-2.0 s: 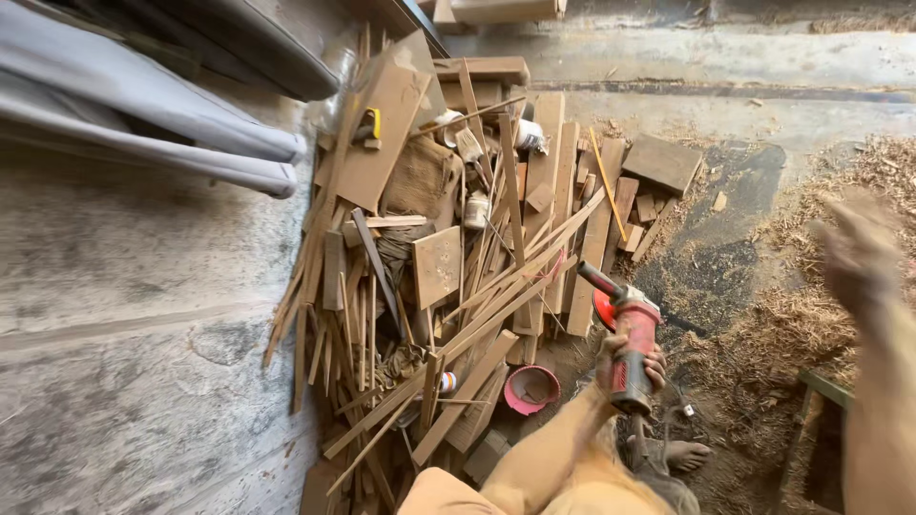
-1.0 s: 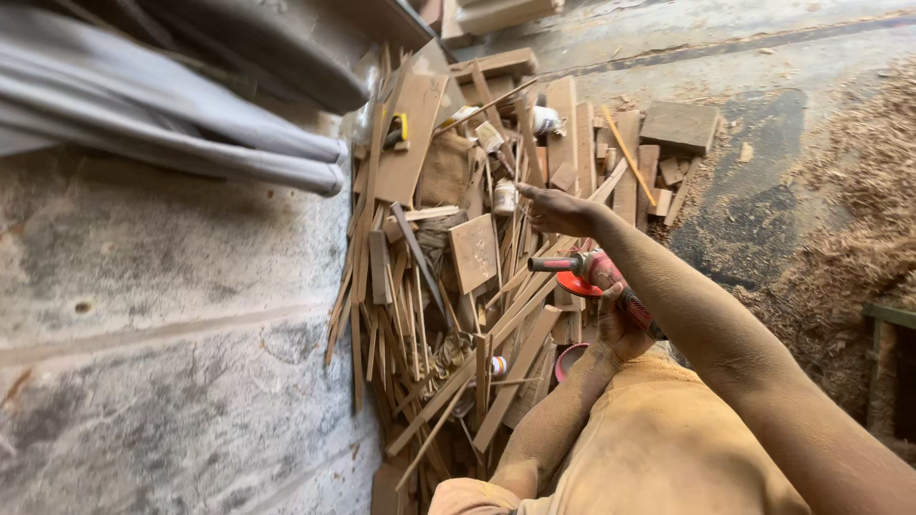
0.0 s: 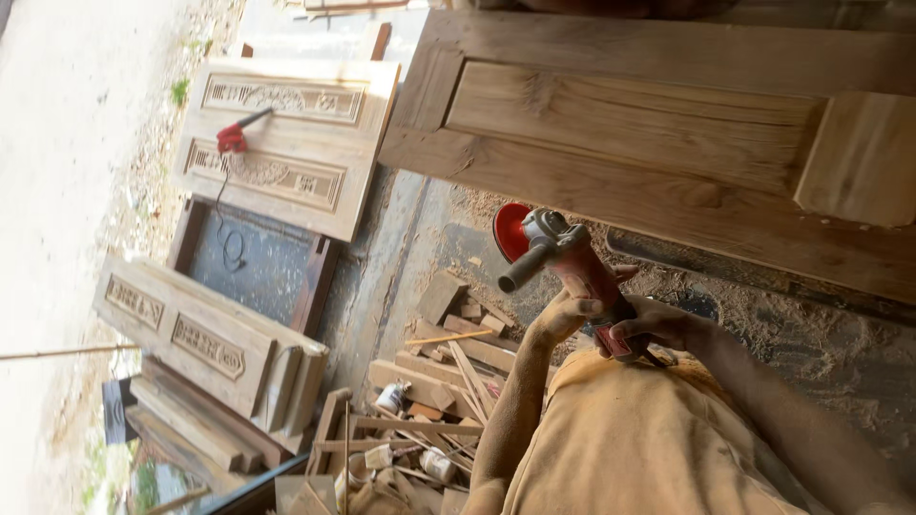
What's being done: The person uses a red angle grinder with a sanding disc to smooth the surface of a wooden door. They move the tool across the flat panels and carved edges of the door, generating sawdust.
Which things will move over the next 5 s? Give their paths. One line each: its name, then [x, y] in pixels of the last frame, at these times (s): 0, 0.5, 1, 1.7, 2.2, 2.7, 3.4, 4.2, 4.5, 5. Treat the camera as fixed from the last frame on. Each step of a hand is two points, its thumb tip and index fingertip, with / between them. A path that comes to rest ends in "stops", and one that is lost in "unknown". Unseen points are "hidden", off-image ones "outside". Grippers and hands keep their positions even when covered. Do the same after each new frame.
red angle grinder with sanding disc: [580, 275] [681, 264] [690, 240] [622, 186] [542, 196] [479, 199] [490, 203] [471, 198] [455, 175] [465, 191]
left hand: [596, 310]/[621, 270] [683, 303]/[693, 253] [693, 301]/[677, 243] [616, 275]/[614, 255] [515, 271]/[529, 268] [424, 196]/[403, 175] [449, 190]/[444, 184] [434, 183]/[427, 184] [417, 166]/[410, 169] [430, 174]/[424, 176]
right hand: [614, 334]/[592, 326] [690, 314]/[657, 284] [714, 266]/[671, 272] [600, 225]/[600, 215] [512, 224]/[519, 215] [466, 225]/[478, 220] [491, 211]/[502, 236] [473, 202]/[483, 226] [454, 178]/[467, 208] [461, 191]/[471, 210]

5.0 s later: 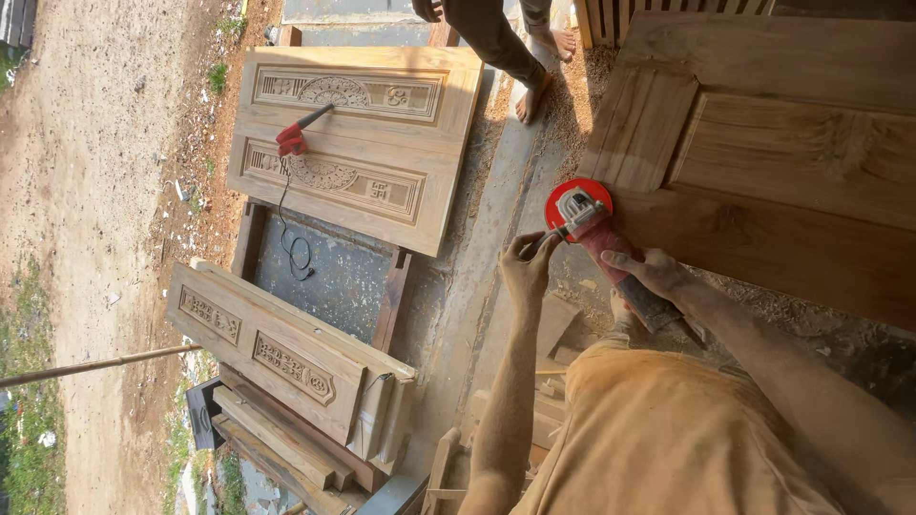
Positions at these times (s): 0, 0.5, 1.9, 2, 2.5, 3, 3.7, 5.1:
red angle grinder with sanding disc: [605, 249] [624, 237] [632, 178] [632, 150] [639, 148] [621, 208] [597, 203] [664, 150]
left hand: [557, 230]/[544, 228] [571, 233]/[560, 232] [586, 155]/[571, 157] [585, 138]/[570, 140] [593, 128]/[577, 130] [573, 190]/[557, 190] [550, 187]/[536, 186] [612, 132]/[593, 136]
right hand: [606, 255]/[609, 266] [626, 244]/[636, 274] [637, 171]/[649, 209] [633, 155]/[644, 195] [641, 152]/[648, 189] [625, 215]/[633, 239] [593, 206]/[603, 235] [660, 153]/[665, 190]

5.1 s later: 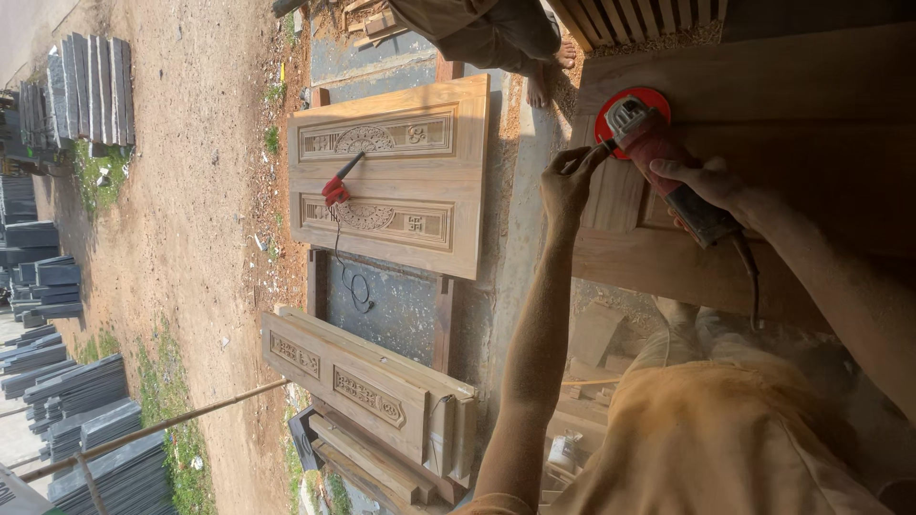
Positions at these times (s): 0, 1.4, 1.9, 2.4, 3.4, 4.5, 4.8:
red angle grinder with sanding disc: [661, 160] [615, 195] [707, 113] [638, 99] [738, 131] outside [721, 98]
left hand: [601, 154]/[587, 156] [566, 197]/[555, 200] [651, 98]/[632, 95] [577, 89]/[560, 85] [670, 117]/[649, 115] outside/[874, 34] [655, 102]/[635, 115]
right hand: [655, 167]/[673, 198] [617, 200]/[643, 223] [705, 124]/[715, 149] [635, 109]/[648, 134] [734, 144]/[746, 159] outside [723, 106]/[738, 132]

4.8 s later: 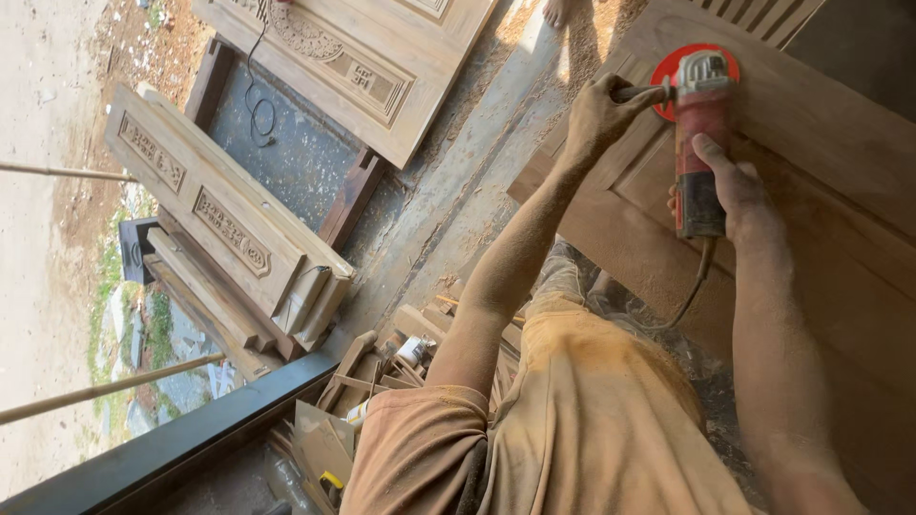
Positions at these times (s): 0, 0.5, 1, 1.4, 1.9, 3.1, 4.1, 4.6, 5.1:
red angle grinder with sanding disc: [701, 133] [597, 280] [563, 247] [540, 280] [613, 316] [687, 379] [704, 360] [718, 417] [603, 307]
left hand: [656, 102]/[633, 103] [544, 258]/[522, 255] [512, 227]/[496, 231] [487, 267]/[474, 262] [563, 279]/[556, 263] [657, 333]/[652, 308] [658, 319]/[645, 301] [679, 373]/[663, 351] [550, 282]/[539, 269]
right hand: [700, 140]/[691, 169] [594, 289]/[598, 301] [559, 258]/[561, 263] [539, 298]/[548, 291] [616, 323]/[614, 335] [694, 396]/[675, 396] [704, 371]/[698, 373] [722, 421]/[707, 427] [601, 324]/[604, 324]

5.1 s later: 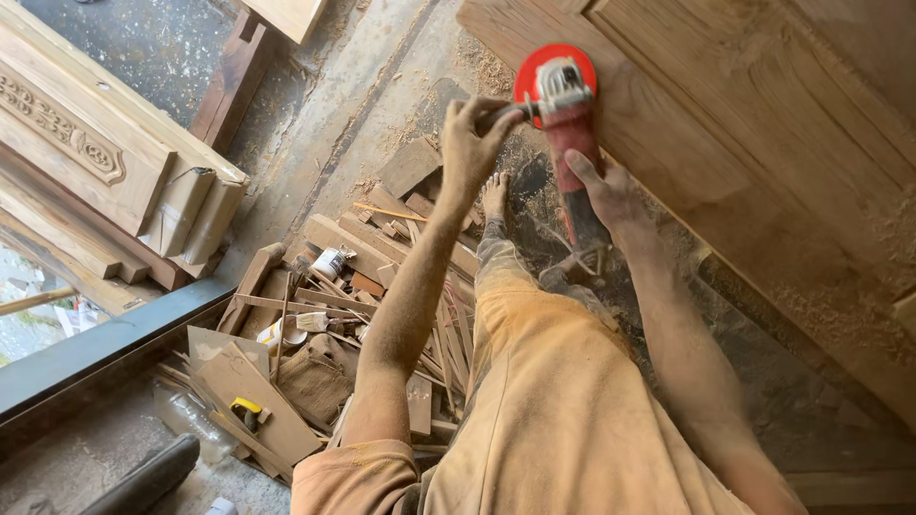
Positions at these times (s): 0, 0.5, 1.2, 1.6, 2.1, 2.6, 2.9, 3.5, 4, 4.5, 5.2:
red angle grinder with sanding disc: [572, 146] [734, 320] [704, 275] [717, 233] [859, 373] [881, 462] [804, 393] [662, 228] [822, 420] outside [858, 416]
left hand: [517, 119]/[503, 109] [706, 277]/[689, 254] [663, 236]/[651, 223] [671, 199]/[654, 185] [834, 327]/[812, 305] [883, 422]/[862, 378] [777, 354]/[755, 327] [605, 201]/[588, 191] [795, 376]/[775, 350] [912, 489]/[897, 457] [840, 369]/[821, 344]
right hand: [573, 157]/[570, 171] [734, 331]/[706, 330] [706, 285]/[683, 301] [722, 247]/[700, 274] [865, 378]/[832, 369] [880, 470]/[839, 459] [806, 400]/[775, 390] [672, 245]/[659, 257] [827, 430]/[785, 419] outside [873, 432]/[823, 422]

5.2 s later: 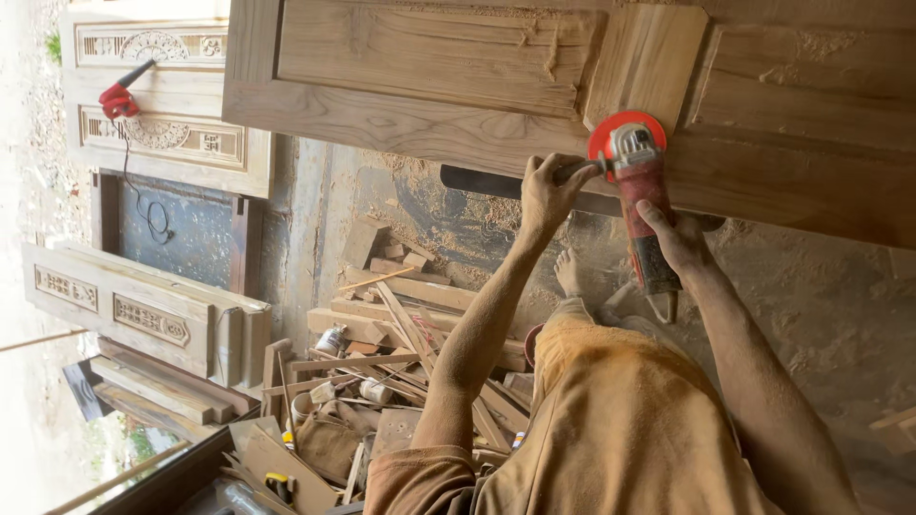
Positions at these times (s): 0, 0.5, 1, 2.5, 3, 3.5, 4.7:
red angle grinder with sanding disc: [644, 200] [637, 199] [629, 209] [676, 37] [651, 137] [635, 154] [608, 183]
left hand: [591, 172]/[578, 164] [584, 167]/[571, 162] [587, 175]/[574, 166] [627, 12]/[594, 35] [604, 113]/[574, 140] [582, 139]/[558, 163] [557, 161]/[530, 189]
right hand: [644, 203]/[637, 227] [636, 202]/[629, 227] [632, 208]/[622, 239] [677, 32]/[671, 77] [655, 138]/[648, 172] [640, 160]/[636, 189] [612, 183]/[611, 210]

